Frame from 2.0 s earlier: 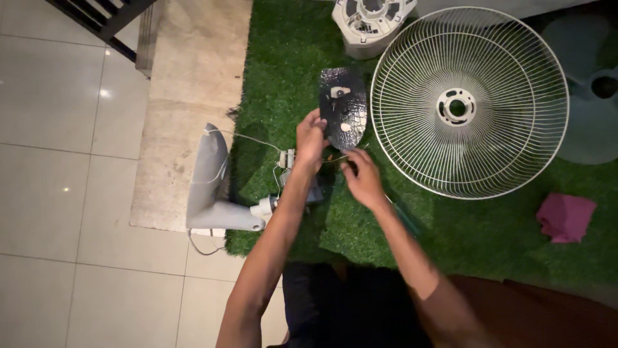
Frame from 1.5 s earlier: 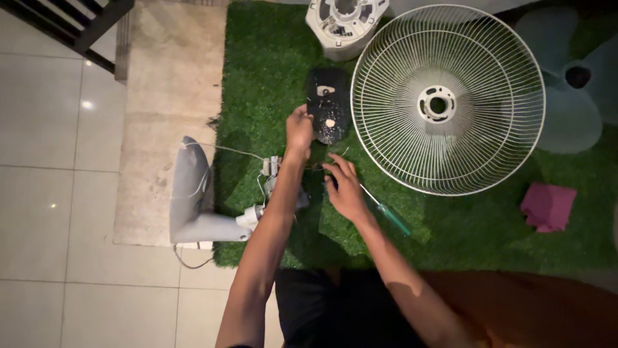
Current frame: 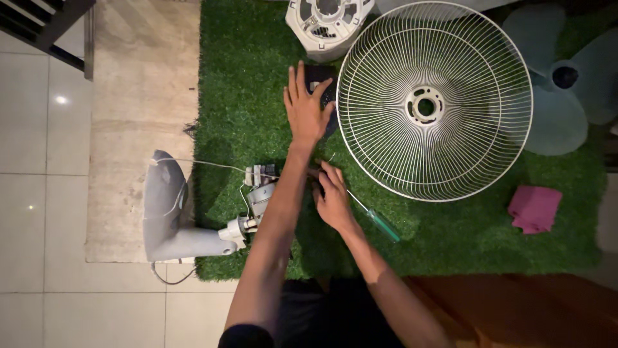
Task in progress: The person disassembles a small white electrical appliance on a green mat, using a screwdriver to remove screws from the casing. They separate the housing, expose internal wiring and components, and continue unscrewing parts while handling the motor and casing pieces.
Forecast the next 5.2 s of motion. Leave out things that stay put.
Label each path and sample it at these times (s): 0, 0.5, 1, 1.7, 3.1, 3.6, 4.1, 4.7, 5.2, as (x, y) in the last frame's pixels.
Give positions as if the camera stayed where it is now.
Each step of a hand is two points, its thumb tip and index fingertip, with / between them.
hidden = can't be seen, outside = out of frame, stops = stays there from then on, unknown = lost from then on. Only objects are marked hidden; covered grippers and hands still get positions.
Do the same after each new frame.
white fan base with attached motor: (165, 211) (165, 211) (165, 211) (165, 211) (165, 211) (165, 211) (188, 192) (184, 173) (215, 146)
left hand: (334, 106)/(330, 79) (335, 106)/(334, 88) (336, 104)/(333, 92) (321, 103)/(317, 96) (299, 148)/(293, 129) (206, 237)/(183, 223) (183, 256)/(155, 246) (183, 240)/(161, 220) (176, 254)/(148, 223)
right hand: (316, 188)/(311, 171) (316, 190)/(312, 174) (316, 190)/(312, 173) (315, 186)/(312, 173) (312, 196)/(310, 183) (310, 200)/(308, 190) (277, 208)/(284, 183) (269, 203)/(278, 169) (294, 201)/(305, 168)

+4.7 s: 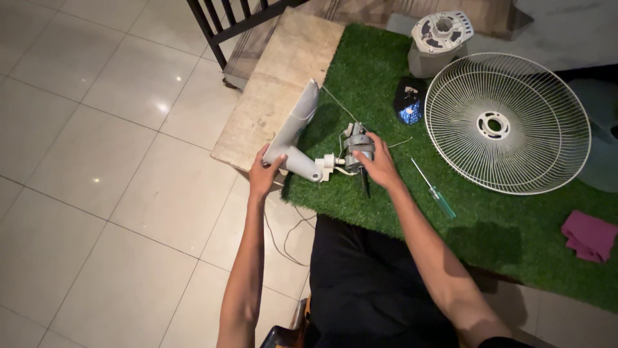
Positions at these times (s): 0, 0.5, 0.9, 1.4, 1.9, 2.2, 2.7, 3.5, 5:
white fan base with attached motor: (293, 128) (332, 103) (391, 115) (405, 115) (412, 122) (417, 121) (420, 141) (418, 149) (419, 148)
green-handled screwdriver: (434, 189) (434, 189) (434, 189) (428, 177) (474, 177) (576, 139) (497, 122) (472, 116) (467, 113)
left hand: (284, 156)/(269, 145) (301, 133)/(287, 114) (362, 140)/(346, 98) (385, 141)/(362, 99) (392, 145)/(373, 102) (393, 142)/(377, 105) (388, 136)/(383, 121) (389, 138)/(385, 125) (390, 138)/(386, 125)
right hand: (355, 153)/(369, 133) (375, 157)/(389, 136) (397, 171)/(410, 154) (425, 194)/(436, 179) (477, 181)/(485, 170) (617, 157)/(611, 151) (541, 105)/(536, 104) (495, 99)/(502, 94) (481, 96)/(492, 90)

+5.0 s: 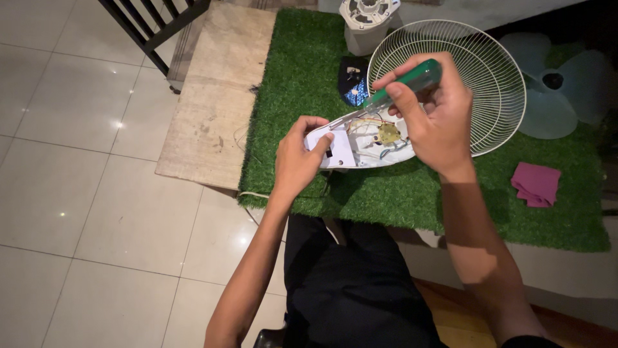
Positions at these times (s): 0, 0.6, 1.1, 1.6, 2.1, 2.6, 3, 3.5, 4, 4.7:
white fan base with attached motor: (363, 140) (364, 142) (356, 146) (358, 142) (357, 143) (358, 143) (358, 144) (357, 144) (349, 144) (363, 141)
green-handled screwdriver: (377, 101) (372, 96) (360, 92) (356, 85) (362, 85) (363, 87) (365, 88) (351, 87) (343, 98) (345, 98)
right hand: (391, 82)/(399, 75) (383, 81)/(390, 62) (357, 78)/(367, 70) (362, 70)/(366, 61) (371, 72)/(374, 63) (371, 74)/(376, 65) (375, 74)/(381, 66) (368, 50)/(356, 69) (368, 62)/(361, 71) (341, 56)/(344, 70)

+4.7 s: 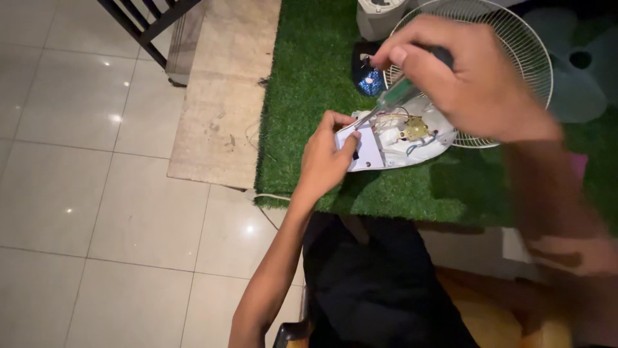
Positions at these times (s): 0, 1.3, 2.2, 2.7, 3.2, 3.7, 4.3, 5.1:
white fan base with attached motor: (394, 135) (413, 142) (413, 142) (414, 144) (415, 144) (416, 145) (421, 143) (418, 141)
green-handled screwdriver: (393, 96) (446, 108) (447, 109) (443, 111) (443, 116) (443, 104) (461, 115) (454, 114)
left hand: (355, 134)/(348, 121) (378, 134)/(381, 122) (378, 134)/(382, 122) (383, 133)/(382, 121) (385, 136)/(386, 121) (391, 136)/(389, 117) (390, 133)/(382, 116) (385, 132)/(388, 116)
right hand: (393, 49)/(390, 64) (478, 120)/(472, 84) (459, 121)/(478, 83) (464, 128)/(459, 89) (464, 123)/(474, 96) (437, 112)/(450, 72) (472, 101)/(489, 79) (473, 124)/(503, 101)

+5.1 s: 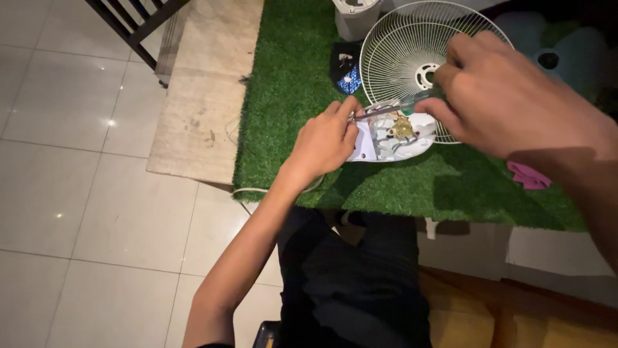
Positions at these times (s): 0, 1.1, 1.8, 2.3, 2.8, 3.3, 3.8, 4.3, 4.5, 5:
right hand: (427, 113)/(454, 90) (426, 108)/(458, 89) (422, 117)/(443, 93) (426, 117)/(438, 87) (423, 112)/(435, 82) (412, 109)/(439, 77) (423, 110)/(426, 71) (418, 111)/(419, 73) (422, 110)/(449, 93) (413, 117)/(438, 100)

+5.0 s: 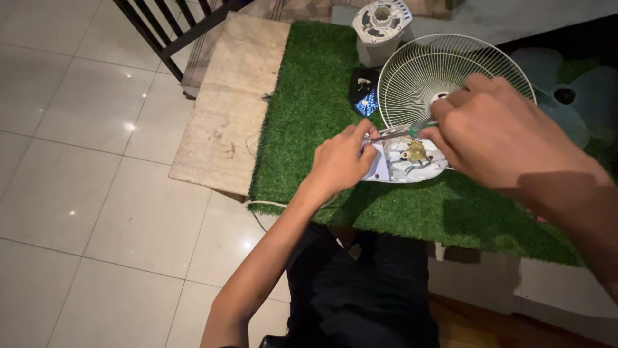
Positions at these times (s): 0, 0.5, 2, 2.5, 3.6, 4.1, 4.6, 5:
right hand: (431, 141)/(456, 127) (431, 140)/(459, 128) (428, 125)/(423, 79) (413, 132)/(416, 111) (440, 140)/(473, 129) (435, 139)/(459, 122) (425, 148)/(460, 135) (416, 123)/(435, 96)

